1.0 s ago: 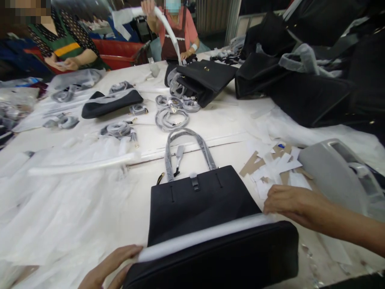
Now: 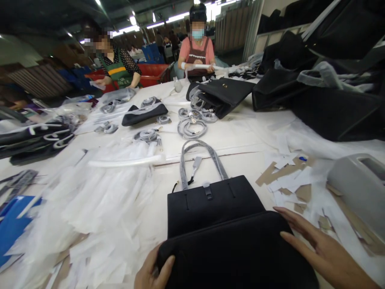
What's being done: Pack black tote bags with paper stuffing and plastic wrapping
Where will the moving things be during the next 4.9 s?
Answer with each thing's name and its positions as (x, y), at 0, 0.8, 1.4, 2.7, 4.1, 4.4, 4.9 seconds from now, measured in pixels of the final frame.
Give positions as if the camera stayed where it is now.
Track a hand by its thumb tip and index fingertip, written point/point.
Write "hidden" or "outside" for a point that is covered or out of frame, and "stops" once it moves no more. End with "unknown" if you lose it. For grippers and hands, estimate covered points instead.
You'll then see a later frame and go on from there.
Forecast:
black tote bag: (226, 237) (228, 247) (221, 241) (232, 230) (239, 237) (238, 237) (235, 235)
translucent plastic wrapping strip: hidden hidden hidden hidden (181, 199) (158, 223) (147, 218)
left hand: (168, 253)/(165, 242) (240, 255)/(242, 230) (236, 248)/(230, 219) (200, 242)/(206, 227) (173, 216)/(164, 203) (166, 221)/(151, 203) (147, 214)/(148, 204)
right hand: (283, 232)/(275, 210) (310, 245)/(302, 227) (278, 260)/(245, 241) (204, 242)/(197, 218) (209, 246)/(197, 231) stops

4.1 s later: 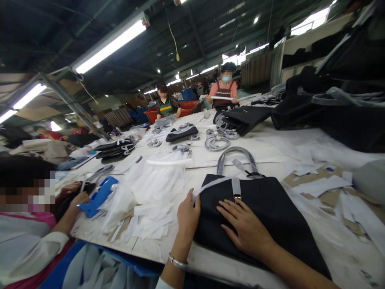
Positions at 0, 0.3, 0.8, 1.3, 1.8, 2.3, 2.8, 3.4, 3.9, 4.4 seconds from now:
black tote bag: (253, 218) (251, 219) (249, 218) (249, 217) (250, 215) (249, 212) (254, 217) (243, 219) (242, 217) (242, 213)
translucent plastic wrapping strip: (206, 187) (187, 202) (181, 193) (177, 197) (179, 201) (167, 198) (197, 195) (223, 214) (222, 212) (225, 214)
left hand: (199, 197)/(193, 189) (193, 201)/(184, 188) (183, 189)/(183, 185) (183, 195)/(177, 189) (176, 196)/(175, 191) (162, 196)/(162, 189) (191, 192)/(197, 187) (239, 221)/(247, 210) (237, 222)/(245, 210) (237, 221)/(244, 209)
right hand: (226, 223)/(216, 208) (227, 223)/(217, 209) (227, 224)/(216, 209) (226, 224)/(216, 208) (225, 224)/(216, 209) (225, 225)/(216, 209) (227, 224)/(215, 209) (361, 258)/(340, 260) (331, 226)/(322, 224) outside

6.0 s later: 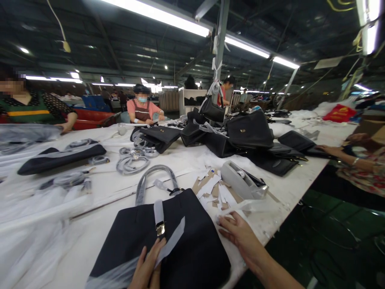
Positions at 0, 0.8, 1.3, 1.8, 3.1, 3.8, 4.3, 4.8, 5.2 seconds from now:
black tote bag: hidden hidden (156, 263) (164, 254) (164, 255) (166, 251) (164, 251) (167, 248) (164, 252)
translucent plastic wrapping strip: (141, 263) (168, 245) (134, 266) (148, 258) (162, 253) (168, 252) (165, 250) (169, 248) (164, 253)
right hand: (220, 215)/(221, 212) (246, 186)/(243, 186) (184, 229)/(176, 215) (150, 282)/(138, 250) (199, 248)/(186, 240) (163, 268)/(147, 253) (166, 265)/(149, 241) (180, 286)/(172, 257) (196, 280)/(181, 280)

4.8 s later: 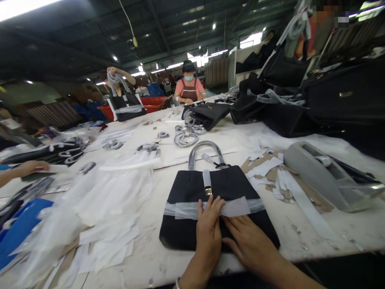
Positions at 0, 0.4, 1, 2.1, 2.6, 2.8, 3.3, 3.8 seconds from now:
black tote bag: (215, 207) (213, 208) (210, 209) (210, 202) (210, 201) (210, 201) (208, 203) (208, 209)
translucent plastic wrapping strip: (217, 208) (213, 209) (202, 209) (205, 209) (205, 209) (205, 209) (203, 208) (206, 208)
left hand: (213, 216)/(225, 201) (230, 220)/(234, 203) (231, 223)/(234, 202) (222, 223)/(232, 212) (222, 223)/(232, 214) (222, 224)/(230, 214) (227, 227)/(233, 212) (230, 231)/(230, 209)
right hand: (225, 236)/(219, 215) (241, 239)/(228, 233) (245, 204)/(250, 210) (335, 160)/(350, 172) (368, 140)/(378, 158) outside outside (317, 228)/(312, 227)

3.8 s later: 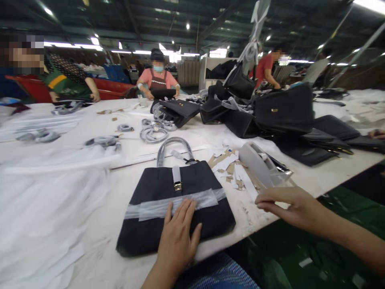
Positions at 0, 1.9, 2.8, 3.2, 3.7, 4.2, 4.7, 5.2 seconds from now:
piece of clear tape: hidden hidden hidden (295, 175) (290, 182) (212, 194) (198, 195) (200, 193)
left hand: (197, 223)/(198, 202) (197, 219)/(199, 202) (195, 218)/(199, 201) (195, 219)/(199, 202) (196, 219)/(199, 201) (199, 219)/(199, 200) (203, 214)/(197, 196) (203, 214)/(198, 196)
right hand: (259, 206)/(256, 206) (256, 170)/(262, 175) (274, 155)/(277, 163) (302, 168)/(298, 177) (294, 181)/(292, 189) (211, 197)/(216, 203) (198, 195)/(204, 192) (204, 195)/(203, 194)

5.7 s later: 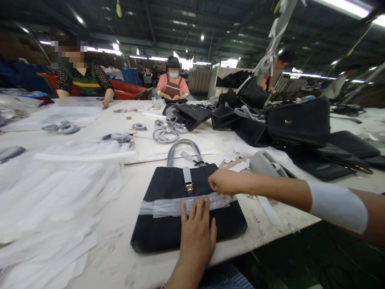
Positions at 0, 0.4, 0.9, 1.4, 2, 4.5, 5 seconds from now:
black tote bag: (189, 206) (188, 206) (188, 206) (188, 205) (190, 205) (197, 203) (197, 203)
translucent plastic wrapping strip: (185, 206) (186, 205) (186, 205) (186, 204) (187, 204) (198, 206) (198, 206)
piece of clear tape: (224, 186) (233, 177) (226, 196) (227, 195) (222, 194) hidden hidden

